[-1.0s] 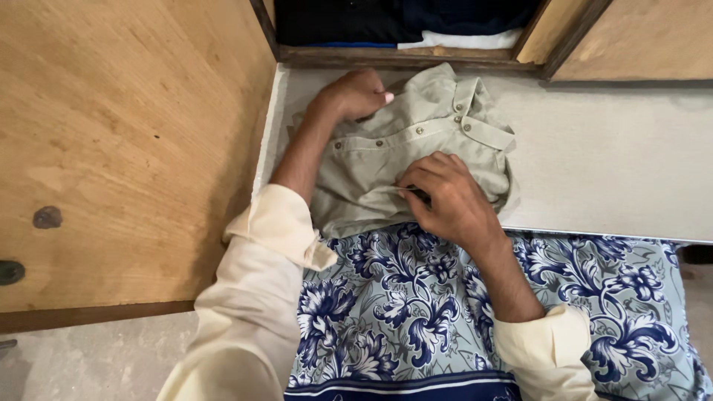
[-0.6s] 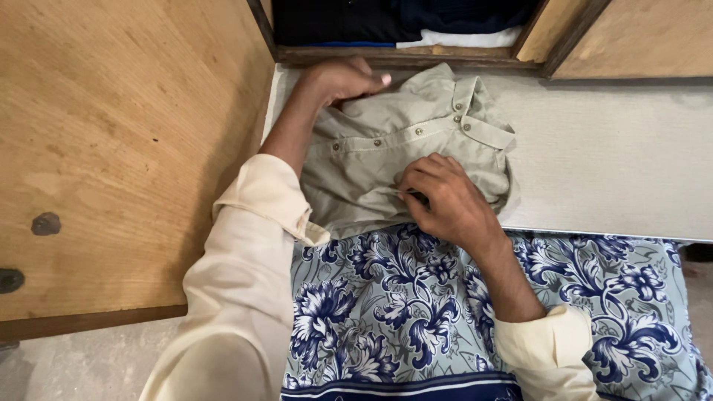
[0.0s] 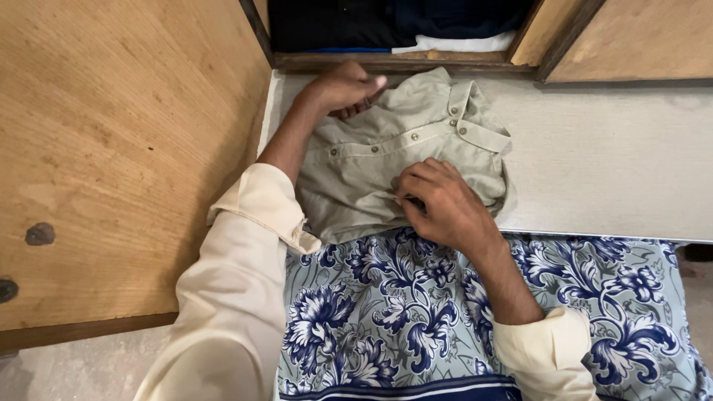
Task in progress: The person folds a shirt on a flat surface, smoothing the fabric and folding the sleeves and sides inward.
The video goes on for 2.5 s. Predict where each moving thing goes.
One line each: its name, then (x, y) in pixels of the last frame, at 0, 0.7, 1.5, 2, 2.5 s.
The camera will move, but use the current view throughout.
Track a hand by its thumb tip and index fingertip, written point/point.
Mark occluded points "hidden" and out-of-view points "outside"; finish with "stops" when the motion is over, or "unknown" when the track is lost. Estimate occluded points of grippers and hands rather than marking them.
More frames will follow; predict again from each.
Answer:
left hand: (377, 79)/(367, 98) (378, 97)/(369, 95) (385, 95)/(368, 97) (341, 125)/(328, 128) (338, 142)/(327, 148)
right hand: (409, 203)/(404, 199) (402, 202)/(394, 182) (486, 166)/(516, 169) (468, 96)/(484, 84) (472, 108)/(484, 119)

